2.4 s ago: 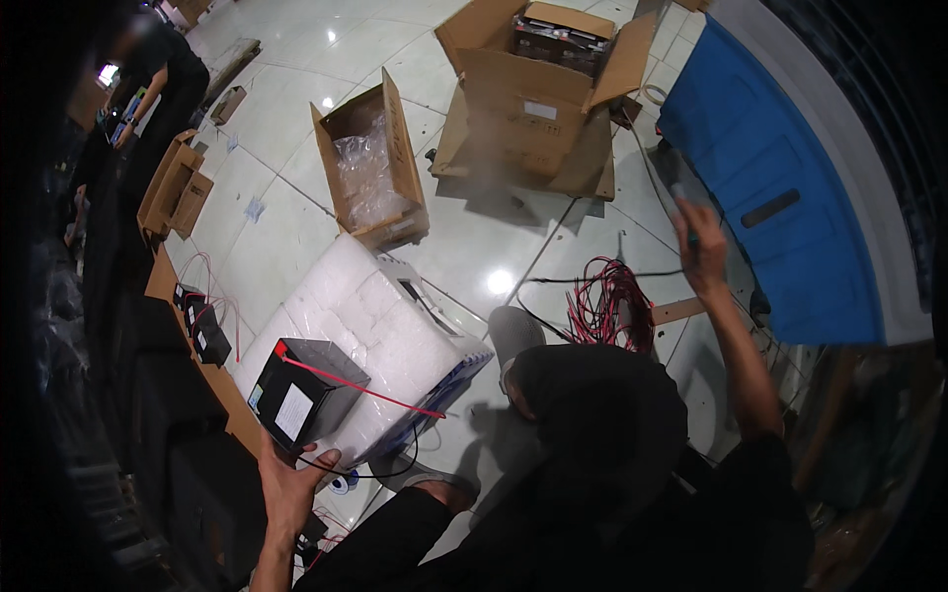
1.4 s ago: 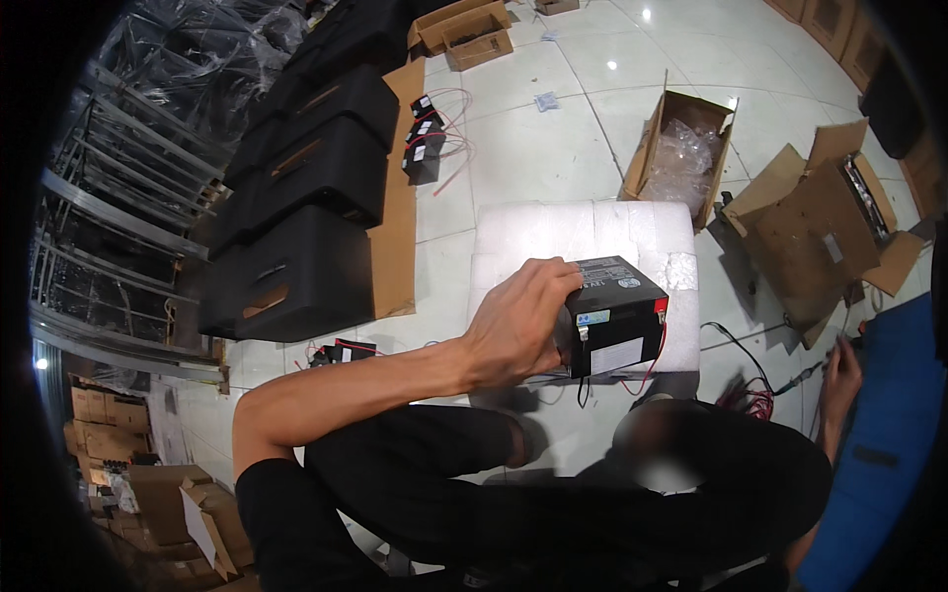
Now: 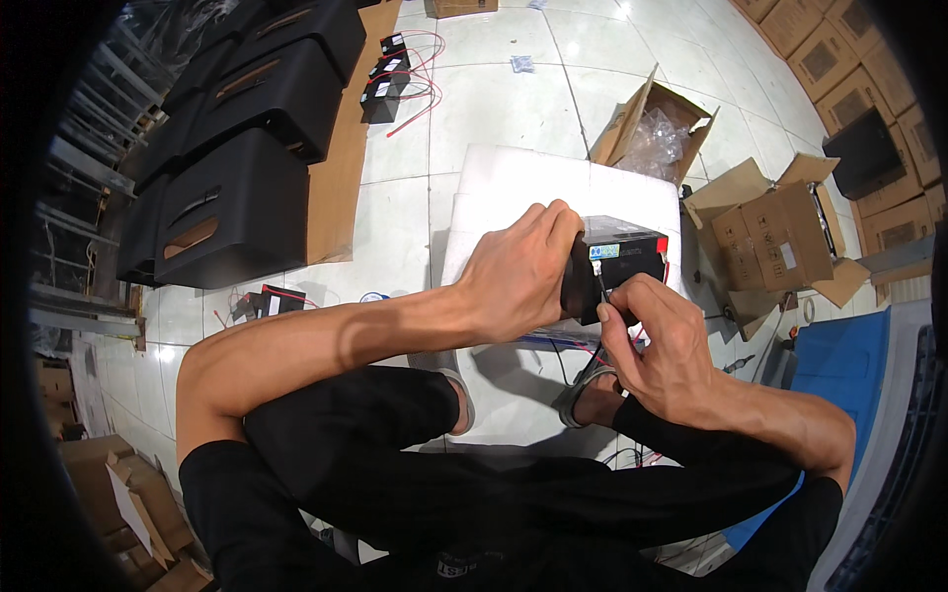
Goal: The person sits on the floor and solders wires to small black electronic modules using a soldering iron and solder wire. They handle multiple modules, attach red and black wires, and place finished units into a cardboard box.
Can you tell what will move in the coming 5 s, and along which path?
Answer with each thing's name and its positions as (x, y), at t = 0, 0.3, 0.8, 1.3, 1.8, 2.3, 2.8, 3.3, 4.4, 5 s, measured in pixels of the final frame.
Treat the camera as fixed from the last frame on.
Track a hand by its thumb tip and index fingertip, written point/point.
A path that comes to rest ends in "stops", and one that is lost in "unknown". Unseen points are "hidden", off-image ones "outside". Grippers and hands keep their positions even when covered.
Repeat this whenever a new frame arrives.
black battery with red and black leads: (618, 269) (611, 265) (615, 267) (614, 268) (610, 229) (589, 269) (592, 287) (593, 283) (597, 285) (605, 298)
left hand: (561, 285)/(563, 237) (572, 288)/(563, 224) (567, 286)/(561, 222) (560, 283)/(562, 226) (584, 277)/(561, 220) (572, 304)/(542, 251) (564, 315)/(545, 264) (566, 314)/(551, 250) (581, 342)/(556, 262) (578, 352)/(557, 279)
right hand: (603, 316)/(615, 314) (632, 315)/(648, 319) (663, 274)/(673, 277) (667, 292)/(677, 296) (724, 246)/(720, 274) (714, 247)/(711, 282) (709, 249)/(707, 291) (715, 253)/(707, 291) (651, 281)/(659, 290) (657, 285)/(655, 292)

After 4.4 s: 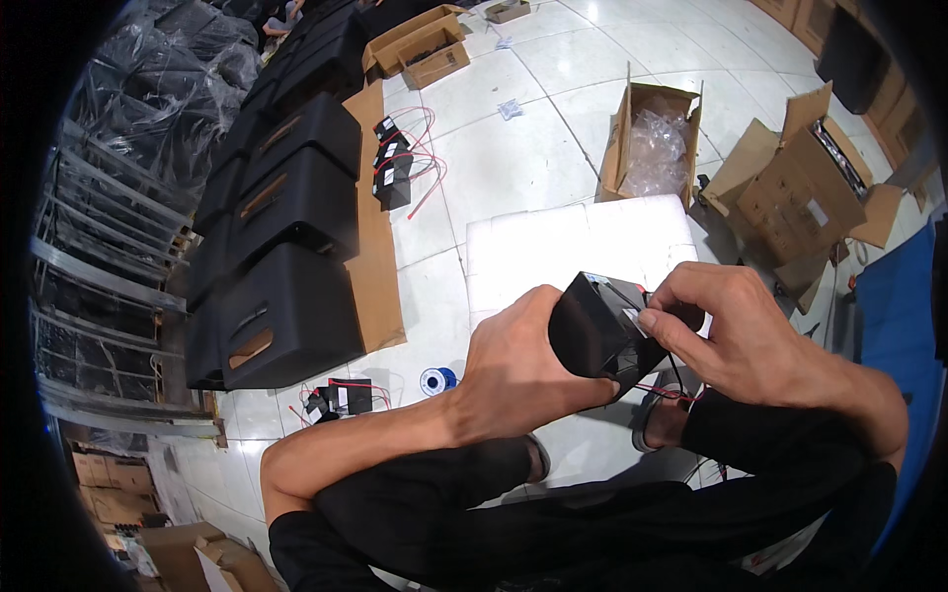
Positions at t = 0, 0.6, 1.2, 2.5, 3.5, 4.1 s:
black battery with red and black leads: (604, 332) (600, 343) (607, 348) (620, 322) (360, 243) (403, 266)
left hand: (603, 388)/(567, 316) (604, 397)/(570, 333) (606, 394)/(568, 341) (546, 361)/(541, 277) (388, 248)/(358, 256) (433, 272)/(401, 282)
right hand: (649, 319)/(667, 320) (660, 318)/(666, 321) (673, 312)/(683, 316) (679, 382)/(685, 380) (682, 308)/(666, 254) (654, 278)/(639, 243)

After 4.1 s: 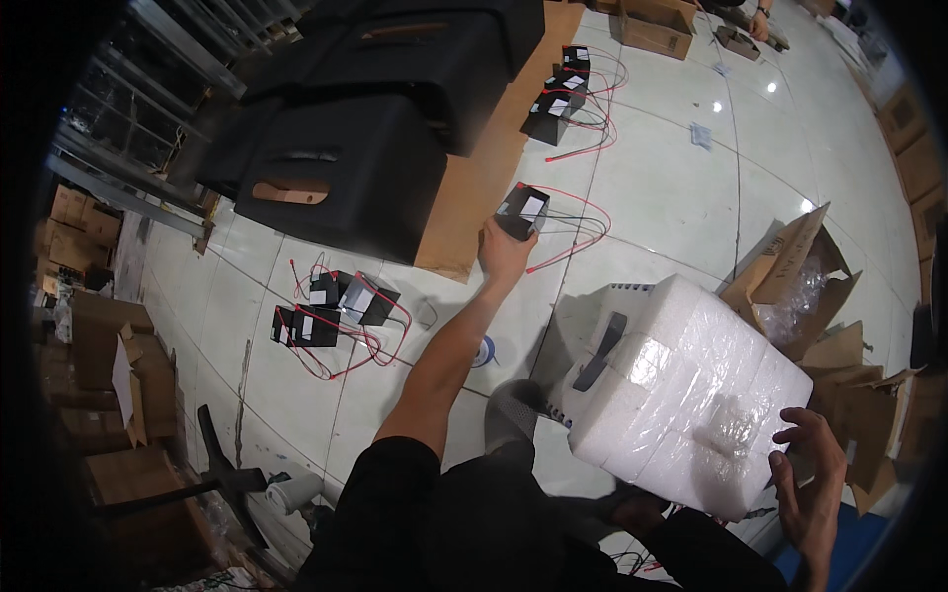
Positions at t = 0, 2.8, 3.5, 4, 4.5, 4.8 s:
black battery with red and black leads: (521, 212) (530, 151) stops
right hand: (776, 462)/(788, 426) (674, 482)/(694, 453) (731, 474)/(749, 447) (871, 407)/(885, 411) (876, 402)/(873, 414) (880, 395)/(886, 394)

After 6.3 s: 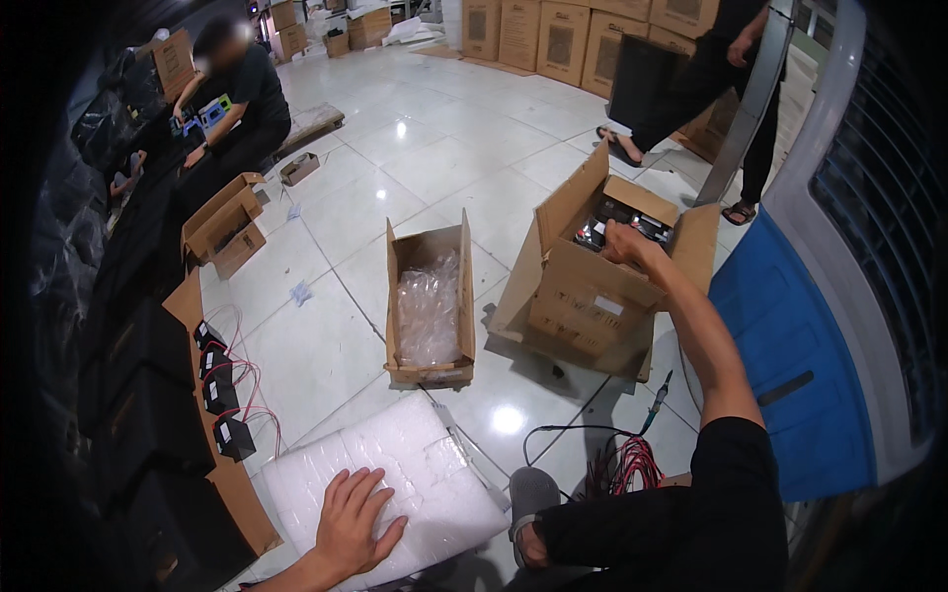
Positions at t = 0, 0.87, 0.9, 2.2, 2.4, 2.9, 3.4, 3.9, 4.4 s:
black battery with white label: (610, 237) (424, 420) (404, 449) (387, 499) (399, 487) (393, 490) (376, 507) (372, 502) (395, 480)
clear plastic bag: hidden (407, 453) (398, 476) (406, 529) (420, 518) (414, 521) (390, 525) (372, 498) (329, 468)
left hand: (402, 524)/(388, 495) (395, 513)/(347, 441) (385, 513)/(328, 428) (420, 539)/(344, 456) (414, 535)/(347, 461) (413, 537)/(343, 462) (413, 533)/(349, 462) (394, 512)/(353, 462) (308, 480)/(304, 465)
right hand: (592, 263)/(611, 236) (467, 432)/(456, 335) (440, 469)/(424, 380) (421, 484)/(400, 477) (401, 408)/(402, 411) (436, 229)/(443, 189) (389, 554)/(330, 472) (379, 531)/(377, 428) (397, 500)/(401, 416)

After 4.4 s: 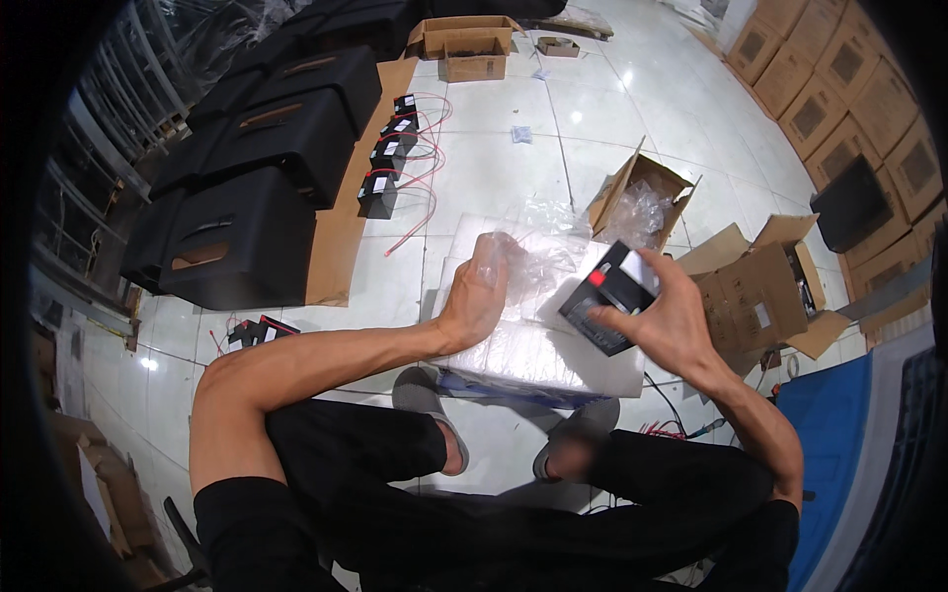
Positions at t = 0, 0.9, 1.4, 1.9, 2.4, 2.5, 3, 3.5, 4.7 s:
black battery with white label: (612, 297) (600, 315) (600, 315) (617, 305) (577, 298) (567, 297) (567, 297) (519, 285) (563, 296)
clear plastic bag: (530, 259) (644, 104) (647, 195) stops
left hand: (503, 255)/(501, 243) (542, 225)/(518, 175) (628, 385)/(626, 278) (619, 351)/(588, 241) (522, 266)/(586, 177) (516, 239)/(548, 167) (496, 203)/(500, 199) (455, 297)/(476, 219) (464, 333)/(447, 280)
right hand: (600, 315)/(641, 259) (655, 121)/(652, 107) (693, 176)/(696, 178) (608, 280)/(590, 246) (610, 369)/(609, 307) (609, 384)/(609, 338) (660, 315)/(657, 306) (711, 472)/(707, 471) (670, 487)/(662, 490)

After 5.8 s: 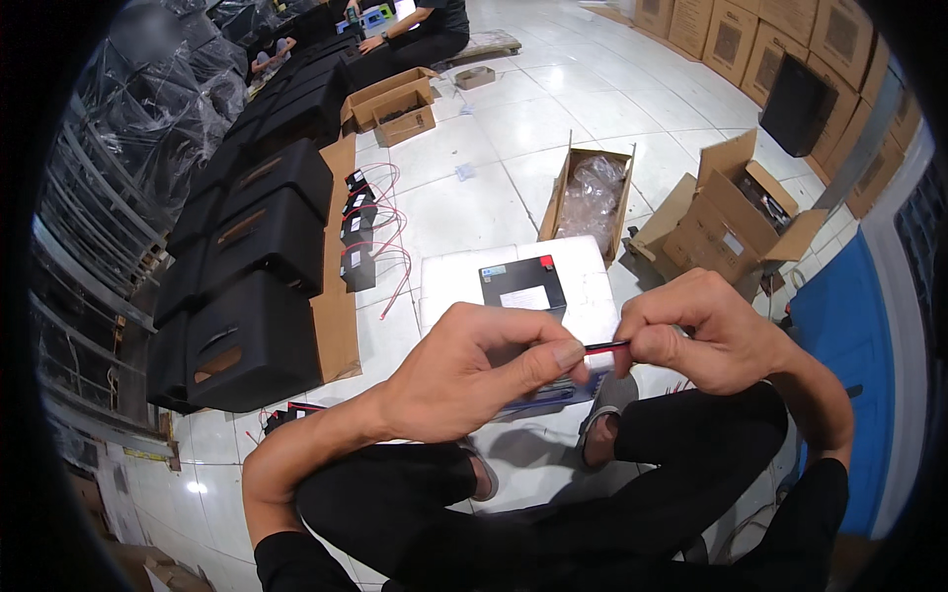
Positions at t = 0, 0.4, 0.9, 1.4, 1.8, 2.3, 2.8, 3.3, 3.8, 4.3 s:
black battery with white label: (523, 289) (523, 289) (523, 289) (523, 289) (523, 289) (538, 294) stops
red and black wire pair: (604, 348) (595, 343) (605, 382) (573, 379) (585, 379) (575, 365) (586, 353) (588, 347) (600, 355) (587, 353)
left hand: (573, 360)/(580, 374) (477, 408)/(481, 406) (582, 413)/(594, 391) (577, 364)/(577, 380) (563, 343)/(561, 357) (524, 321)/(510, 327) (531, 319)/(512, 327) (532, 319)/(515, 328) unknown
right hand: (620, 351)/(621, 363) (678, 299)/(680, 293) (619, 421)/(598, 407) (610, 383)/(600, 363) (586, 303)/(586, 318) (570, 267)/(589, 292) (576, 269)/(591, 287) stops

